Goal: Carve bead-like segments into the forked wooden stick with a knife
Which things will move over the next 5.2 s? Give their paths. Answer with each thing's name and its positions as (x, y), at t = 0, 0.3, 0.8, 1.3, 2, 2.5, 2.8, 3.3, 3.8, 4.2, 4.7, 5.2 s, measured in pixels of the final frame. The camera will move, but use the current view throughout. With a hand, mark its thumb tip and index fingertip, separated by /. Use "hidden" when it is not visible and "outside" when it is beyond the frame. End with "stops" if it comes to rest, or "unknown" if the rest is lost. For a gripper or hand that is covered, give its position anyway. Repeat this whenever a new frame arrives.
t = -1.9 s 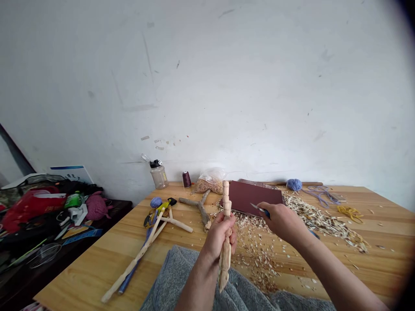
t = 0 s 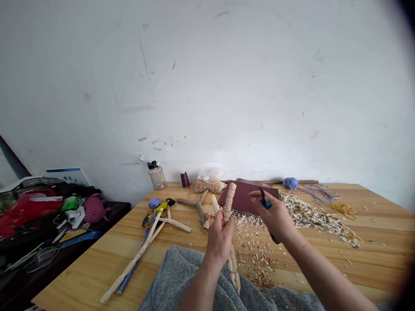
carved forked wooden stick: (227, 232) (231, 231) (228, 228) (229, 234) (231, 236) (235, 235) (233, 231) (232, 233) (228, 232) (230, 235) (232, 236) (231, 228)
blue and black utility knife: (270, 215) (263, 223) (266, 218) (262, 219) (264, 220) (266, 222) (259, 226) (264, 220) (265, 219) (263, 218) (265, 220) (261, 225)
left hand: (233, 218)/(233, 224) (234, 221)/(237, 221) (232, 216)/(231, 209) (236, 222)/(234, 219) (238, 224)/(238, 219) (240, 225)/(243, 223) (239, 224)/(237, 214) (237, 221)/(239, 217) (231, 220)/(235, 216) (236, 223)/(236, 219) (241, 224)/(242, 221) (233, 226)/(231, 212)
right hand: (252, 200)/(249, 200) (241, 212)/(241, 213) (249, 210)/(246, 201) (251, 217)/(245, 215) (254, 219)/(244, 217) (252, 218)/(245, 216) (242, 216)/(237, 214) (244, 208)/(240, 210) (253, 215)/(241, 209) (257, 217)/(241, 211) (254, 217)/(244, 214) (250, 220)/(242, 217)

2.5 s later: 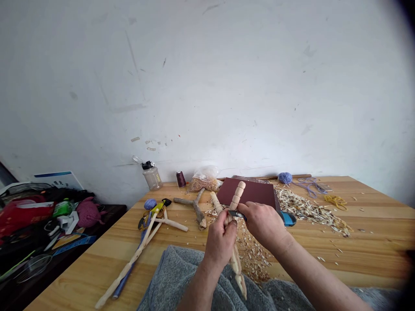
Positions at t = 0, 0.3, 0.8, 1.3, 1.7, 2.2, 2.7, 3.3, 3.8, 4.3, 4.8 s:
left hand: (236, 222)/(238, 219) (234, 221)/(232, 211) (232, 218)/(234, 214) (226, 217)/(230, 213) (231, 220)/(231, 216) (236, 221)/(237, 217) (228, 222)/(226, 209) (231, 217)/(230, 218) (234, 220)/(232, 220) stops
right hand: (247, 214)/(241, 212) (237, 212)/(232, 211) (239, 204)/(235, 207) (248, 211)/(237, 205) (251, 213)/(236, 207) (249, 213)/(240, 211) (245, 216)/(238, 214) (248, 207)/(244, 207) (250, 216)/(241, 213) (251, 214)/(243, 214) (246, 216)/(241, 214)

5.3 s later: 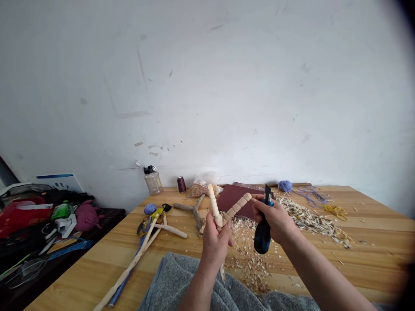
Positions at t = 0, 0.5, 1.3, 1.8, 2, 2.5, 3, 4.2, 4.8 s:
carved forked wooden stick: (222, 225) (223, 224) (225, 226) (225, 225) (225, 225) (227, 225) (231, 226) (229, 223) (226, 221)
blue and black utility knife: (265, 220) (262, 223) (255, 228) (248, 236) (250, 235) (249, 234) (253, 231) (282, 212) (261, 223)
left hand: (230, 222)/(221, 213) (232, 222)/(225, 222) (233, 223)/(229, 224) (230, 224)/(229, 220) (231, 225)/(230, 219) (233, 227)/(233, 220) (238, 228)/(236, 228) (235, 224)/(231, 216) (232, 223)/(229, 215)
right hand: (252, 198)/(251, 197) (248, 200)/(247, 202) (234, 214)/(240, 217) (237, 230)/(223, 214) (238, 229)/(223, 212) (238, 228)/(225, 207) (242, 223)/(230, 200) (266, 190)/(264, 188) (247, 201)/(250, 205)

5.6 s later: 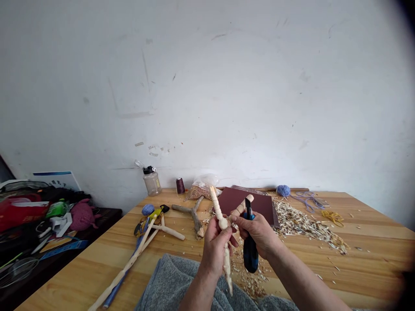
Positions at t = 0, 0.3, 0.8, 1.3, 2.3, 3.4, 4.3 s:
carved forked wooden stick: (224, 225) (222, 225) (223, 226) (226, 227) (224, 223) (210, 232) (226, 235)
blue and black utility knife: (250, 235) (248, 236) (246, 238) (248, 235) (276, 213) (249, 232) (251, 228)
left hand: (231, 226)/(228, 220) (230, 225)/(227, 222) (228, 228)/(229, 221) (232, 230)/(233, 227) (228, 224)/(227, 212) (204, 213)/(213, 220) (229, 231)/(227, 226)
right hand: (232, 216)/(236, 222) (233, 228)/(224, 215) (235, 234)/(221, 213) (238, 230)/(225, 206) (254, 201)/(254, 193) (234, 220)/(236, 227) (238, 211)/(244, 221)

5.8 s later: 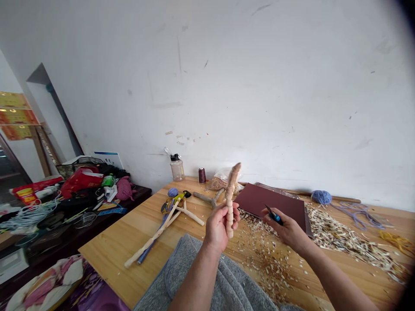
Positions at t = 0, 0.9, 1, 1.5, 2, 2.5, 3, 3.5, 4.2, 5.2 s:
carved forked wooden stick: (231, 194) (248, 197) (247, 196) (247, 196) (249, 196) (251, 200) (247, 197) (247, 195) (246, 196) (251, 202)
blue and black utility knife: (281, 224) (269, 225) (268, 225) (268, 226) (266, 227) (267, 228) (270, 227) (269, 227) (268, 229) (270, 232)
left hand: (229, 207)/(236, 206) (245, 215)/(249, 217) (245, 215)/(247, 218) (243, 213)/(242, 220) (244, 212)/(249, 223) (249, 215)/(248, 224) (243, 212)/(247, 220) (243, 211)/(246, 222) (241, 211)/(248, 223) (247, 215)/(250, 229)
right hand: (266, 217)/(264, 215) (256, 217)/(252, 217) (255, 218)/(249, 215) (255, 217)/(247, 210) (253, 218)/(247, 212) (255, 219)/(250, 216) (255, 216)/(251, 220) (255, 217)/(246, 210) (254, 217)/(245, 216) (255, 220)/(250, 220)

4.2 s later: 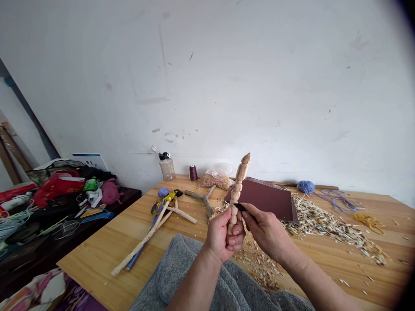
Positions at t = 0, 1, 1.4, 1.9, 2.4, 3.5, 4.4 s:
carved forked wooden stick: (236, 192) (242, 197) (243, 201) (241, 193) (238, 193) (242, 195) (238, 194)
blue and black utility knife: (258, 222) (261, 225) (261, 226) (268, 226) (262, 224) (281, 216) (298, 223)
left hand: (232, 207)/(239, 219) (238, 210)/(241, 224) (241, 214)/(244, 222) (236, 208)/(242, 220) (233, 208)/(241, 220) (237, 210)/(244, 216) (236, 210)/(233, 204)
right hand: (244, 212)/(236, 211) (246, 214)/(241, 215) (249, 216)/(246, 217) (250, 209)/(247, 217) (249, 213)/(238, 210) (263, 201)/(256, 202) (282, 193)/(278, 195)

